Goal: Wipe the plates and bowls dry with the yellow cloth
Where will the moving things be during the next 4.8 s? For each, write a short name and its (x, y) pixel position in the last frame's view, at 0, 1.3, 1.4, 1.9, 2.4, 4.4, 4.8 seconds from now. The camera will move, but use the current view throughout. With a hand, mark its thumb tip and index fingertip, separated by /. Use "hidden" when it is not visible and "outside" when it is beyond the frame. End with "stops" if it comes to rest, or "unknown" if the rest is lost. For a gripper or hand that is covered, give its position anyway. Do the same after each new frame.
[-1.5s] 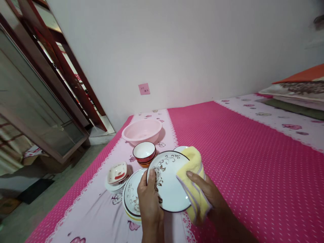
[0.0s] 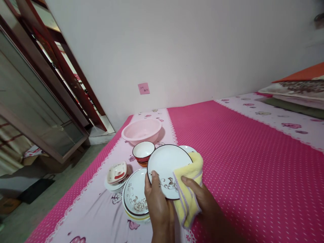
white floral plate with dark rim: (171, 172) (174, 176) (180, 192) (179, 194) (163, 173) (188, 170) (193, 180)
yellow cloth with purple trim: (189, 188) (198, 182) (203, 185) (200, 180) (185, 184) hidden (212, 172)
left hand: (155, 170)/(151, 163) (160, 167)/(157, 161) (163, 170)/(164, 164) (162, 169)/(164, 166) (143, 172)/(142, 167) (189, 175)/(182, 168) (188, 171)/(180, 161)
right hand: (181, 176)/(176, 166) (189, 176)/(181, 164) (193, 184)/(184, 174) (192, 181)/(183, 173) (177, 179)/(173, 171) unknown

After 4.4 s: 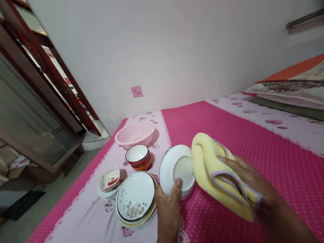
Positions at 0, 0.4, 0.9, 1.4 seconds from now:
white floral plate with dark rim: (178, 172) (183, 181) (172, 189) (177, 192)
yellow cloth with purple trim: hidden (199, 172) (178, 181) (184, 181)
left hand: (178, 177)/(173, 170) (177, 173)/(172, 164) (171, 173)/(174, 169) (181, 177)/(178, 165)

